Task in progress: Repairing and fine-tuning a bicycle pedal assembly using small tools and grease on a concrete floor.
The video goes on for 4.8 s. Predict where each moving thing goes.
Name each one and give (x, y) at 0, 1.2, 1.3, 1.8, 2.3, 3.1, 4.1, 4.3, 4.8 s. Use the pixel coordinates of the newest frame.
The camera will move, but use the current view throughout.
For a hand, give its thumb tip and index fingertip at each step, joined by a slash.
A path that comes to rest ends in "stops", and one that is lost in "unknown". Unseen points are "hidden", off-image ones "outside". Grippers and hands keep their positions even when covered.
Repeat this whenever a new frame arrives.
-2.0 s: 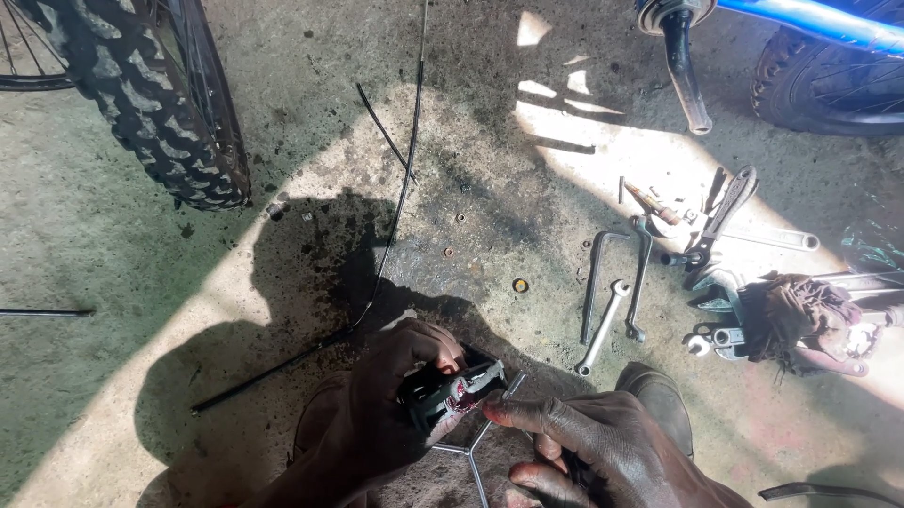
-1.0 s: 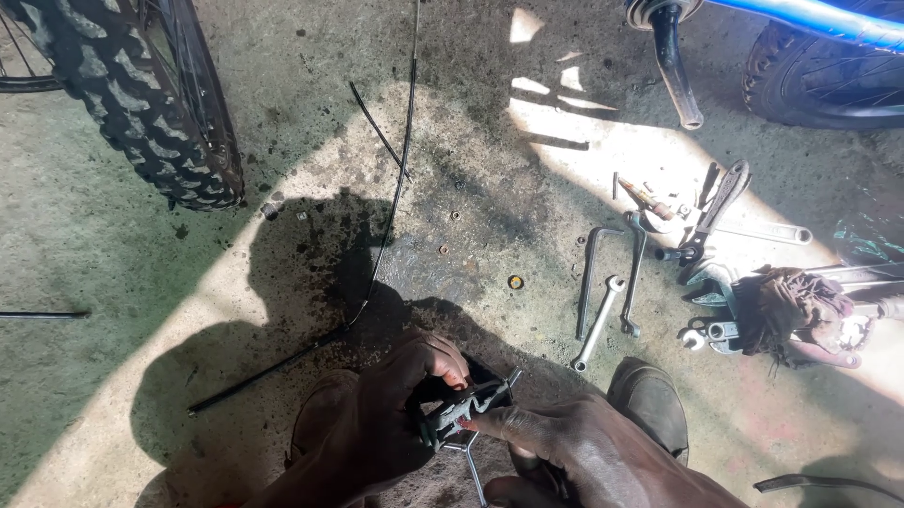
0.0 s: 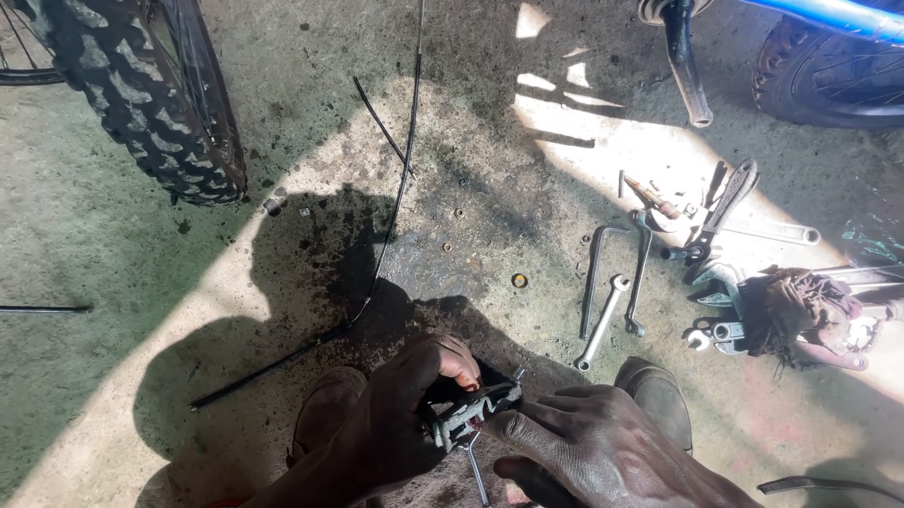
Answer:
black bicycle pedal: (468, 409) (466, 403) (465, 403) (460, 394) (460, 392) (465, 395) (466, 408) stops
left hand: (483, 419)/(465, 388) (481, 412)/(459, 384) (476, 403)/(458, 384) (469, 406)/(444, 373) (477, 418)/(445, 373) (448, 407)/(457, 374) (475, 419)/(459, 384) (480, 419)/(467, 380) (494, 422)/(461, 386)
right hand: (503, 476)/(486, 428) (506, 480)/(464, 420) (522, 474)/(470, 425) (521, 490)/(505, 439) (513, 495)/(494, 429) (516, 475)/(494, 418) (511, 475)/(488, 426) (520, 494)/(510, 447) (522, 489)/(503, 437)

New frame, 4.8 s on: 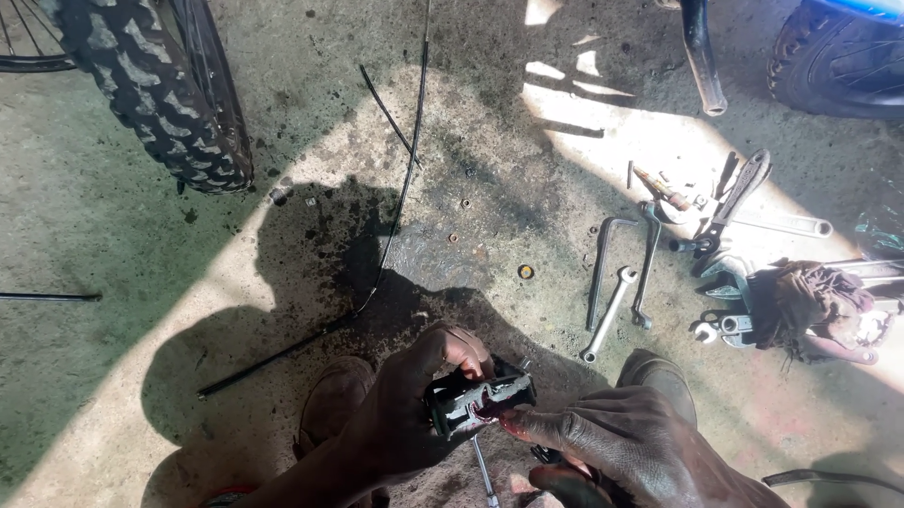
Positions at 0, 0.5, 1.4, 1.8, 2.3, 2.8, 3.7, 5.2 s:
left hand: (502, 414)/(470, 378) (490, 405)/(467, 375) (485, 404)/(467, 381) (473, 390)/(464, 374) (478, 409)/(458, 366) (481, 384)/(469, 367) (481, 392)/(463, 356) (455, 408)/(467, 367)
right hand: (531, 481)/(512, 429) (532, 474)/(505, 421) (524, 476)/(473, 411) (538, 480)/(486, 419) (542, 488)/(485, 402) (535, 467)/(483, 395) (546, 466)/(514, 392) (529, 437)/(498, 402)

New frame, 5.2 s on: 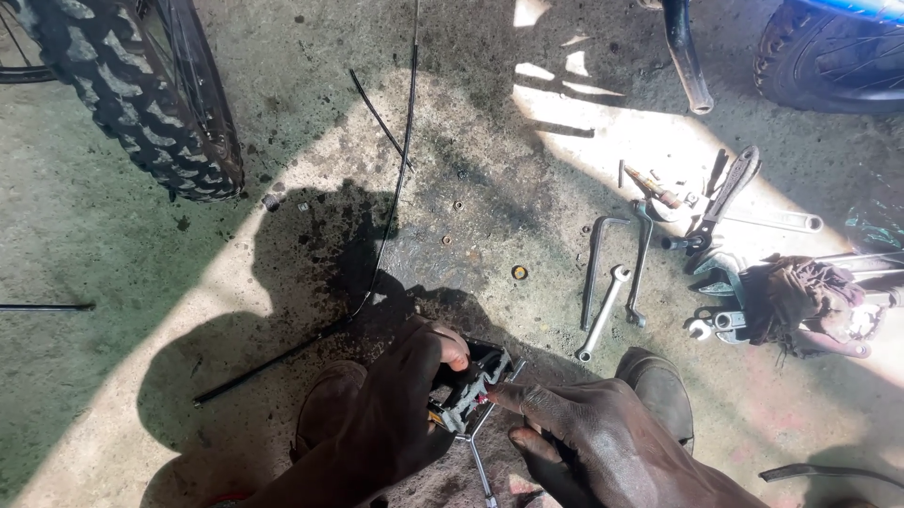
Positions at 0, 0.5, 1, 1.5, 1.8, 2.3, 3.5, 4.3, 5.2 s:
black bicycle pedal: (468, 387) (456, 376) (484, 376) (490, 385) (487, 388) (487, 381) (438, 373) (419, 426) (421, 439)
small round cap with yellow inside: (518, 272) (518, 272) (518, 272) (518, 272) (518, 272) (518, 272) hidden (480, 326) (464, 378)
left hand: (448, 413)/(459, 373) (457, 388)/(446, 355) (483, 402)/(474, 357) (490, 406)/(487, 365) (487, 407)/(488, 367) (486, 401)/(485, 346) (466, 418)/(443, 323) (443, 347)/(469, 344) (446, 377)/(471, 386)
right hand: (520, 441)/(490, 406) (526, 458)/(502, 437) (519, 428)/(531, 321) (520, 435)/(529, 326) (520, 441)/(528, 331) (520, 438)/(535, 321) (524, 294)/(537, 259) (487, 339)/(490, 283) (475, 399)/(470, 338)

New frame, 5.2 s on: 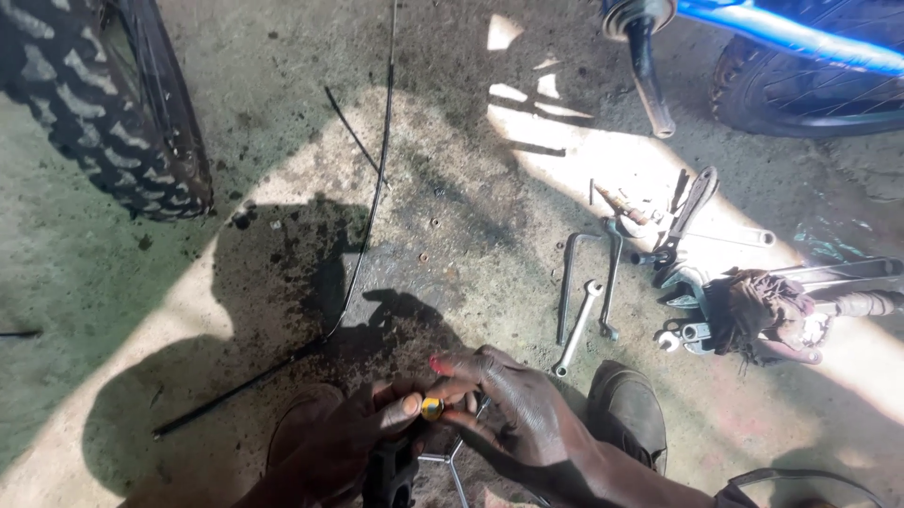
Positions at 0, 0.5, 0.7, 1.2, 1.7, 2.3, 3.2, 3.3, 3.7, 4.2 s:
black bicycle pedal: (391, 470) (368, 451) (365, 449) (368, 460) (389, 470) (395, 476) (395, 475) (395, 471) (393, 446) (412, 481)
small round cap with yellow inside: (432, 406) (398, 375) (390, 374) (394, 373) (424, 373) (436, 384) (433, 381) (433, 376) (409, 360) (456, 408)
left hand: (415, 404)/(441, 411) (382, 378)/(412, 376) (373, 376)/(406, 372) (377, 376)/(408, 371) (407, 387)/(424, 370) (423, 394)/(440, 374) (421, 379)/(429, 386) (419, 376)/(428, 380) (394, 357)/(406, 374) (446, 407)/(455, 430)
right hand: (444, 426)/(438, 364) (566, 320)/(580, 282) (559, 325)/(567, 291) (546, 338)/(554, 289) (478, 434)/(457, 382) (467, 441)/(438, 393) (485, 395)/(454, 383) (486, 396)/(462, 384) (485, 390)/(482, 385) (465, 429)/(455, 363)

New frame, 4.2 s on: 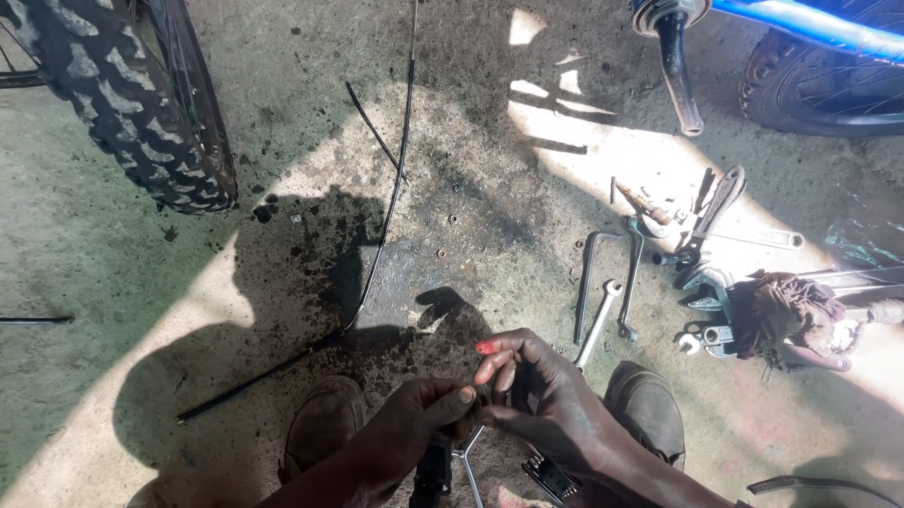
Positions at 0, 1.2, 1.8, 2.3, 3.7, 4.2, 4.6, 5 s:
black bicycle pedal: (432, 468) (461, 406) (454, 378) (448, 371) (449, 373) (409, 360) (352, 365) (273, 379)
small round cap with yellow inside: (479, 399) hidden (531, 302) stops
left hand: (467, 397)/(476, 420) (434, 350)/(449, 375) (432, 383)/(438, 361) (442, 369)/(447, 350) (445, 391)/(441, 363) (370, 324)/(401, 328) (354, 359)/(361, 326) (283, 371)/(283, 341)
right hand: (487, 420)/(479, 354) (525, 300)/(539, 259) (526, 405)/(522, 364) (503, 439)/(482, 376) (505, 460)/(487, 405) (610, 330)/(614, 282) (614, 336)/(597, 317) (605, 320)/(589, 315)

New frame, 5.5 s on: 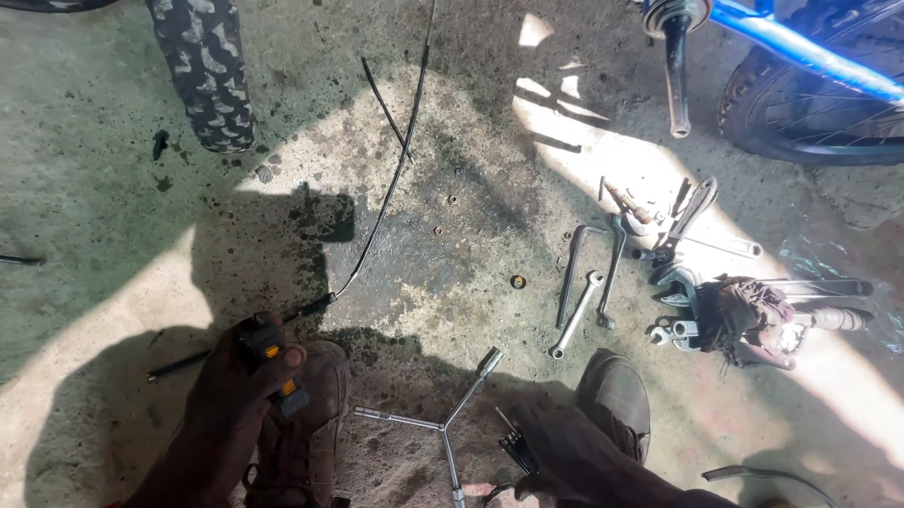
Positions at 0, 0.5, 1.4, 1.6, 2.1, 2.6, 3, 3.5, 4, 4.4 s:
black bicycle pedal: (274, 367) (393, 376) (431, 398) (431, 401) (425, 403) (428, 387) (432, 387) (431, 387) (432, 388) (428, 379)
left hand: (288, 364)/(278, 326) (416, 411)/(384, 320) (427, 413)/(435, 367) (427, 411)/(437, 370) (424, 393)/(432, 368) (428, 411)/(431, 353) (431, 407)/(434, 353) (430, 404)/(434, 355) (438, 390)/(436, 352) (440, 394)/(431, 342)
right hand: (517, 496)/(497, 401) (503, 481)/(492, 407) outside/(445, 429) outside/(441, 432) outside/(434, 426) outside/(435, 412) (478, 500)/(439, 429) (452, 491)/(450, 438) (455, 482)/(441, 418) (461, 476)/(434, 389)

